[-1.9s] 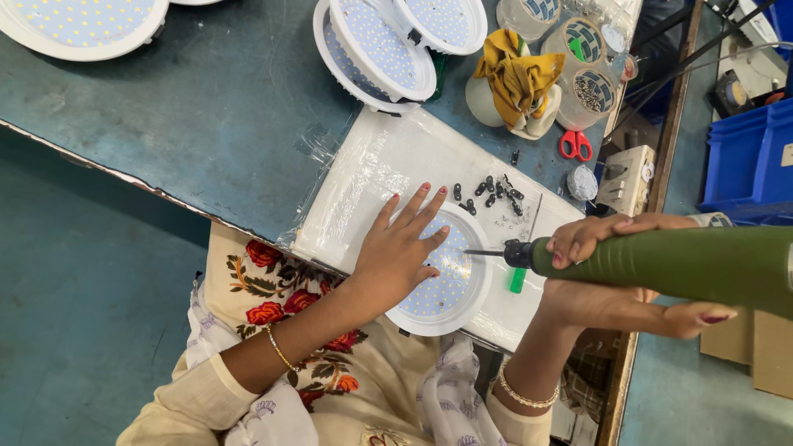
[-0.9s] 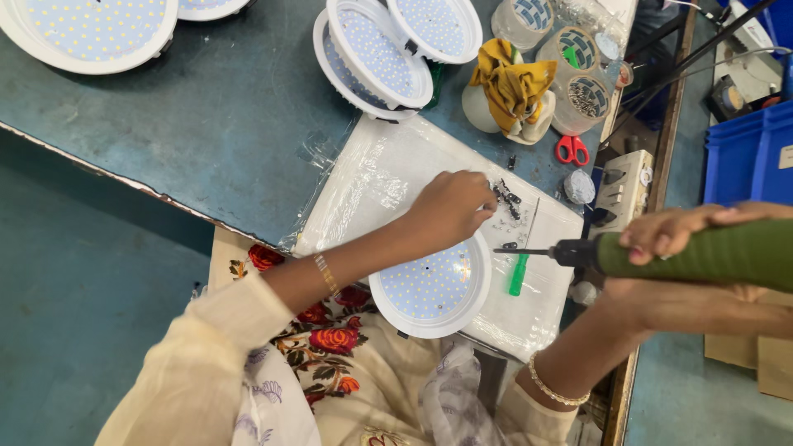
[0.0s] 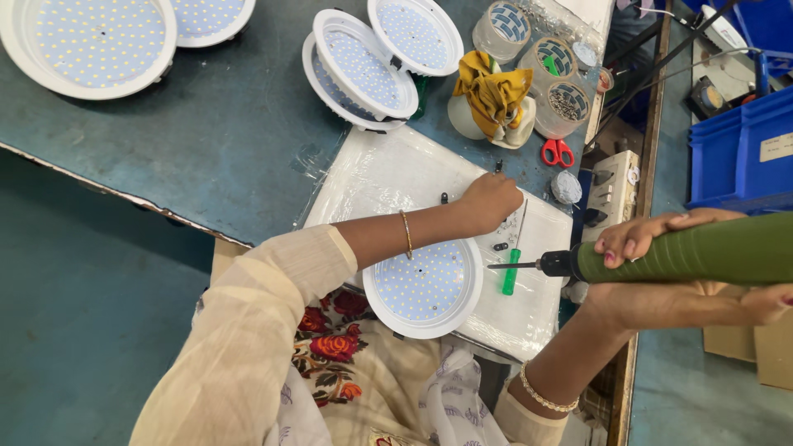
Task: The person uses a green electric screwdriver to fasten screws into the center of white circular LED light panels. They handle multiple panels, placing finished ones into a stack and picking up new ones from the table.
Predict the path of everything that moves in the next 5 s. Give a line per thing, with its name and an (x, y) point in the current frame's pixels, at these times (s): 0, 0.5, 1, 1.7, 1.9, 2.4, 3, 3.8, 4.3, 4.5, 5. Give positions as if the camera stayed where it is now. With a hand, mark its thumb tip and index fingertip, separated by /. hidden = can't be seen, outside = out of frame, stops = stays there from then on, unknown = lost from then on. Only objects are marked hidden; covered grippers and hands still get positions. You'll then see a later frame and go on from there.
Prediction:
green electric screwdriver: (679, 254) (667, 288) (643, 286) (583, 206) (572, 204) (557, 212) (555, 210) (539, 181) (552, 185) (548, 190) (542, 188)
small silver screw: hidden (456, 266) (439, 272) (395, 231) (392, 228) hidden hidden hidden hidden hidden hidden
left hand: (498, 211)/(506, 207) (450, 271)/(455, 252) (441, 278)/(448, 254) (393, 226)/(378, 232) (391, 224)/(378, 235) stops
right hand: (783, 327)/(666, 250) outside/(712, 277) (776, 392)/(669, 268) (651, 261)/(553, 195) (627, 260)/(546, 197) (613, 268)/(539, 201) (605, 270)/(522, 197) (555, 244)/(494, 170) (591, 246)/(513, 183) (596, 257)/(501, 184) (562, 251)/(497, 176)

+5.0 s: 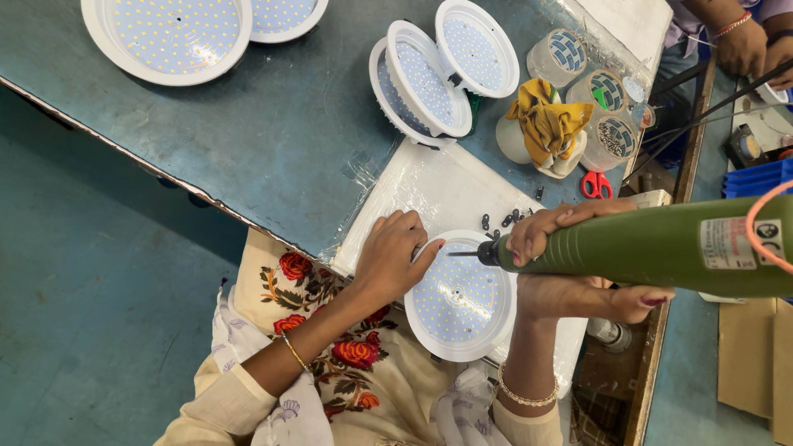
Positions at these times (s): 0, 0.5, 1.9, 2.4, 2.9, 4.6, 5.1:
green electric screwdriver: (638, 245) (641, 250) (662, 287) (644, 320) (624, 329) (581, 395) (575, 399)
left hand: (441, 245)/(421, 254) (440, 246)/(420, 254) (442, 262)/(451, 247) (440, 274)/(446, 260) (439, 276)/(449, 255) (433, 284)/(436, 267) (447, 292)/(450, 269)
right hand: (665, 318)/(578, 221) (655, 324)/(576, 223) (762, 371)/(641, 280) (745, 399)/(637, 303) (698, 310)/(658, 348) (639, 403)/(635, 417) (643, 410)/(631, 422)

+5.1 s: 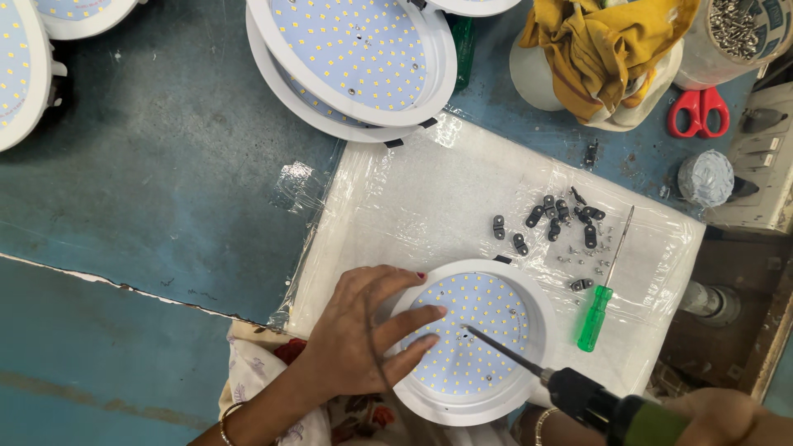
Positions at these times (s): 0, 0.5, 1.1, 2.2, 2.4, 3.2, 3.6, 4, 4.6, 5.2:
green electric screwdriver: (626, 416) (621, 424) (664, 414) (686, 402) (706, 410) (757, 428) outside outside outside outside
left hand: (432, 342)/(433, 314) (435, 348)/(434, 328) (401, 276)/(399, 263) (415, 250)/(407, 241) (415, 248)/(405, 239) (411, 306)/(419, 292) (428, 345)/(442, 305) (431, 352)/(445, 301) (437, 357)/(463, 302) (424, 372)/(428, 316)
right hand: outside outside outside/(692, 407) outside/(620, 347) outside/(663, 363) outside outside outside outside outside

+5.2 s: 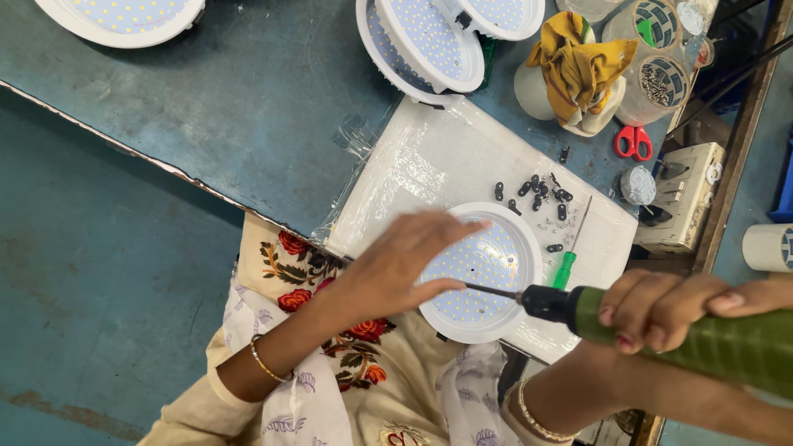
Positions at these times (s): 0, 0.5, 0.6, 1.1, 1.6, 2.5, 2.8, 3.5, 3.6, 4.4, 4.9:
green electric screwdriver: (657, 327) (635, 354) (633, 354) (621, 368) (668, 330) (777, 369) (789, 377) (778, 394) (771, 386) (732, 347) (768, 285)
small silver screw: hidden hidden hidden hidden hidden hidden hidden hidden hidden (465, 268) (492, 250)
left hand: (461, 280)/(478, 220) (443, 234)/(423, 240) (442, 233)/(424, 238) (444, 233)/(425, 237) (444, 232)/(426, 226) (543, 229)/(543, 223) (534, 217)/(540, 217) (533, 227)/(534, 215) (512, 250)/(512, 240) (484, 290)/(474, 277) (458, 233)/(433, 206)
right hand: outside/(705, 313) outside/(621, 329) outside/(624, 329) (654, 442)/(608, 334) outside/(728, 327) outside outside outside outside outside/(751, 328) outside/(688, 248)

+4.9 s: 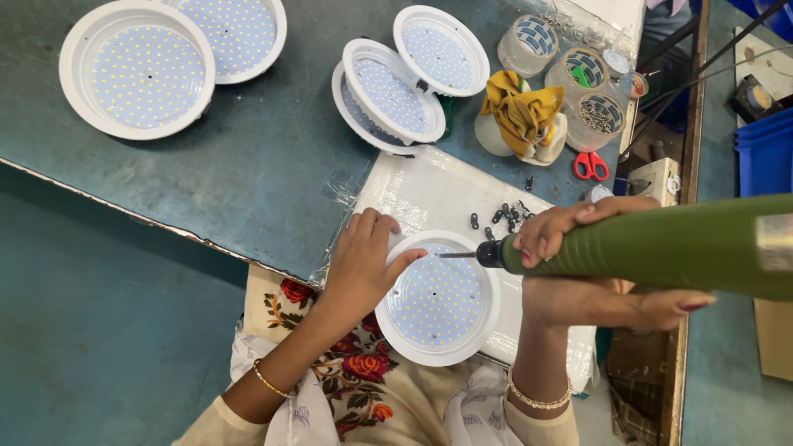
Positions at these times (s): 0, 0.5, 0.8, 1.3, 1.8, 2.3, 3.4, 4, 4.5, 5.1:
green electric screwdriver: (638, 245) (603, 219) (587, 224) (582, 211) (602, 217) (591, 235) (577, 227) (594, 212) (641, 248) (694, 307)
small silver screw: (436, 255) (422, 242) (415, 239) hidden hidden hidden hidden hidden hidden hidden
left hand: (424, 256)/(401, 236) (411, 238)/(394, 249) (411, 237)/(394, 247) (410, 237)/(391, 249) (407, 237)/(391, 250) (406, 234)/(389, 247) (405, 231)/(388, 243) (410, 234)/(391, 246) (427, 249)/(424, 240) (428, 255)/(426, 248)
right hand: (709, 316)/(591, 231) (677, 277)/(566, 213) (625, 285)/(546, 206) (618, 275)/(533, 199) (669, 280)/(551, 215) (667, 312)/(560, 228) (652, 304)/(543, 218) (671, 284)/(564, 215) (762, 319)/(630, 240) outside/(674, 296)

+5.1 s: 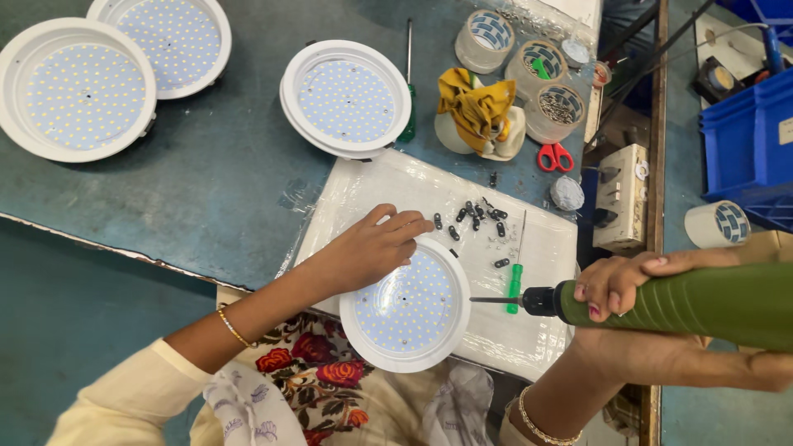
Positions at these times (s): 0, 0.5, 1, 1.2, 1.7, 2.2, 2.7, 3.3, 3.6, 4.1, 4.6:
green electric screwdriver: (663, 304) (671, 306) (693, 312) (692, 310) (688, 308) (683, 310) (653, 261) (601, 221) (558, 217) (654, 188) (707, 267)
left hand: (402, 263)/(400, 257) (401, 259)/(401, 256) (405, 265)/(409, 254) (403, 264)/(402, 257) (402, 268)/(396, 264) (401, 265)/(396, 260) (401, 265)/(402, 258) (404, 270)/(409, 259) (402, 267)/(406, 259) (407, 265)/(406, 255) (447, 243)/(444, 235)
right hand: (781, 388)/(646, 292) (778, 383)/(630, 296) (789, 381)/(624, 291) (789, 380)/(622, 294) (780, 384)/(622, 296) (778, 380)/(621, 295) (719, 329)/(576, 252) (643, 288)/(521, 215) (606, 259)/(484, 216) (704, 258)/(554, 201) outside/(635, 273)

